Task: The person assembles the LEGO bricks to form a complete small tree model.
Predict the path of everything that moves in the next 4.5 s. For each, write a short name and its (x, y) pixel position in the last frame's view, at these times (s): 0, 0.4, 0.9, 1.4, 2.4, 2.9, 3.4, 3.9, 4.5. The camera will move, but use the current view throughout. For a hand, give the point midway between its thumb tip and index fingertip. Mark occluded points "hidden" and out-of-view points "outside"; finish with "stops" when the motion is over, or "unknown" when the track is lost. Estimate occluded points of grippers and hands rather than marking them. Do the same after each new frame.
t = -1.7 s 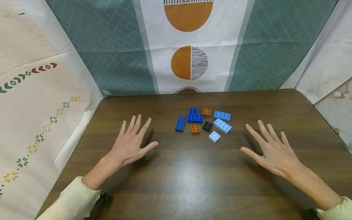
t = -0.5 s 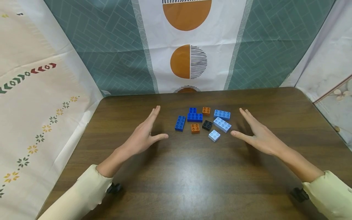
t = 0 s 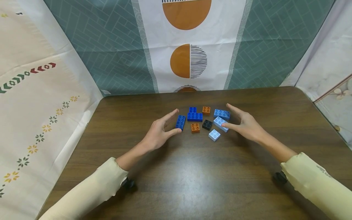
orange square brick: (195, 128) (195, 128) (195, 128) (195, 128) (190, 125) (186, 126) (190, 133) (196, 143) (198, 143)
orange square brick: (206, 110) (206, 110) (206, 110) (206, 110) (204, 111) (203, 129) (202, 140) (200, 148) (199, 149)
left hand: (178, 120) (187, 123) (192, 126) (193, 125) (188, 123) (183, 125) (187, 133) (193, 141) (196, 143)
right hand: (224, 114) (216, 109) (209, 108) (207, 109) (204, 111) (204, 129) (202, 140) (199, 144) (199, 145)

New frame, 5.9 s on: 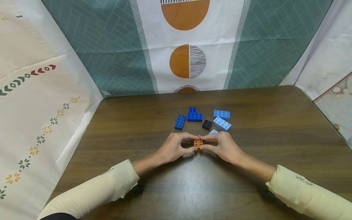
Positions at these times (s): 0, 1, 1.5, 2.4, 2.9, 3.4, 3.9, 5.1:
black square brick: (207, 125) (207, 125) (207, 125) (207, 125) (207, 125) (207, 125) (207, 124) (202, 134)
right hand: (198, 143) (198, 144) (199, 144) (202, 126) (205, 121) (205, 122) (205, 123) (201, 133)

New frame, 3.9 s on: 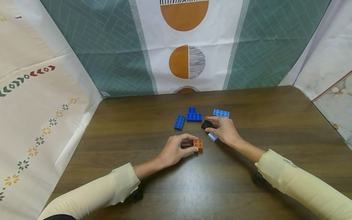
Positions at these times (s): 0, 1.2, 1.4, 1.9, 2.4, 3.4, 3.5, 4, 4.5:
black square brick: (207, 125) (202, 134) (201, 137) (199, 141) stops
right hand: (205, 124) (201, 133) (199, 137) (197, 140) stops

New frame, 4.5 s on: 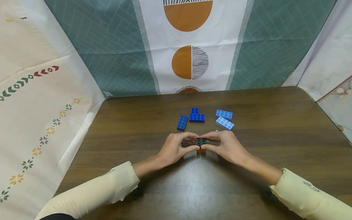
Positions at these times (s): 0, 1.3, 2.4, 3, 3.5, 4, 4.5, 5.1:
blue long brick: (182, 123) (182, 123) (182, 123) (183, 122) (182, 125) (189, 136) (192, 141) (192, 142)
left hand: (198, 143) (198, 144) (183, 121) (182, 121) (180, 125) (186, 136) (190, 141) (190, 143)

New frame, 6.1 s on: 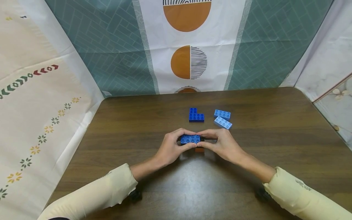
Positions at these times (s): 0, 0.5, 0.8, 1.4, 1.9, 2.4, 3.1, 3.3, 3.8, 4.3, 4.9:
pale blue long brick: (223, 122) (223, 122) (223, 122) (222, 123) (222, 124) (223, 124) (216, 128) (214, 132) (211, 139) stops
right hand: (195, 140) (204, 128) (212, 126) (220, 122) (220, 122) (220, 122) (213, 127) (211, 131) (206, 139) (202, 139) (199, 140)

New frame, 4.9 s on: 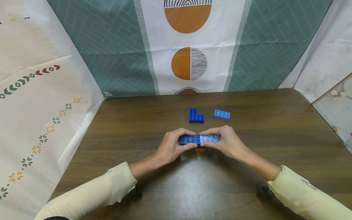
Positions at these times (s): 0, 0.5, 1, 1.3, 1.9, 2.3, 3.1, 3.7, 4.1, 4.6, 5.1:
right hand: (199, 140) (199, 141) (199, 141) (199, 141) (200, 141) (201, 140) (217, 113) (222, 107) (222, 110) (223, 114) (221, 114)

